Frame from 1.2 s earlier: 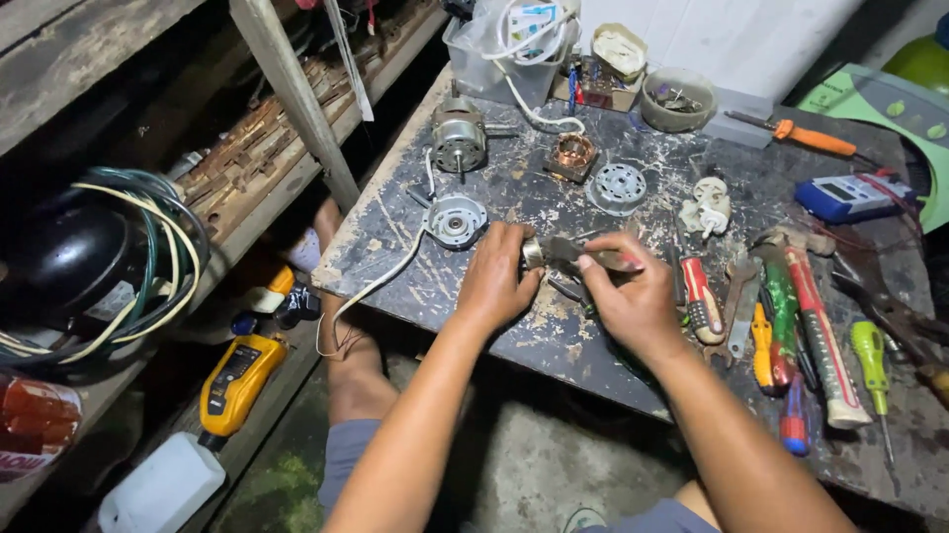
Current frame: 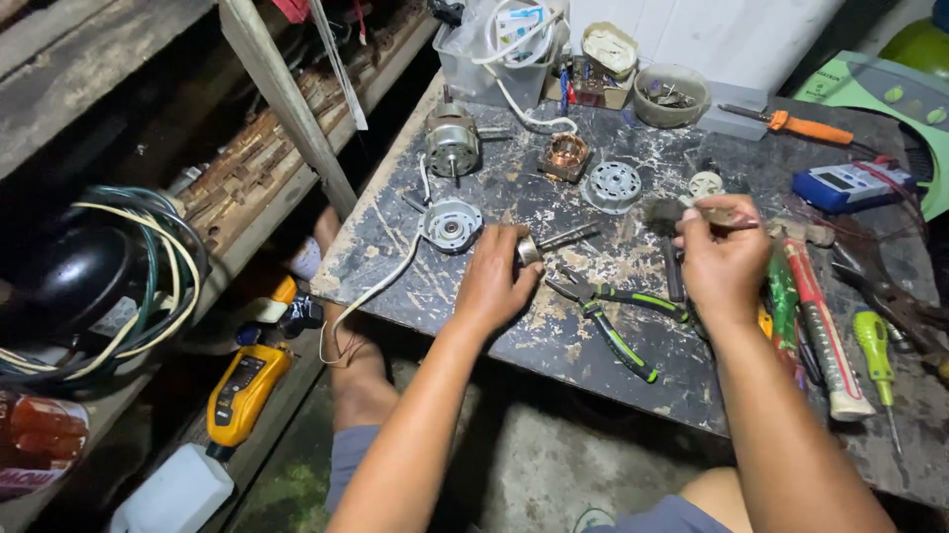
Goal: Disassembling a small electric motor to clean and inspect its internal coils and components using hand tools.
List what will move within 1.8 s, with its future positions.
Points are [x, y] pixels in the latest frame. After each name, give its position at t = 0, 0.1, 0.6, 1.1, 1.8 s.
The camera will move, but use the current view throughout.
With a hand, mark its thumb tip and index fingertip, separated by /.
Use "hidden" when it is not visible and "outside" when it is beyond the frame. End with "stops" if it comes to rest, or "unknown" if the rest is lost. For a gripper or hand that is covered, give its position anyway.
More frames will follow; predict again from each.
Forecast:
small flat cleaning brush: [697, 216] [659, 227] [635, 233] [621, 240] [634, 253]
right hand: [693, 215]/[700, 207] [651, 227]/[657, 218] [628, 233]/[633, 223] [613, 241]/[615, 232] [638, 276]/[629, 257]

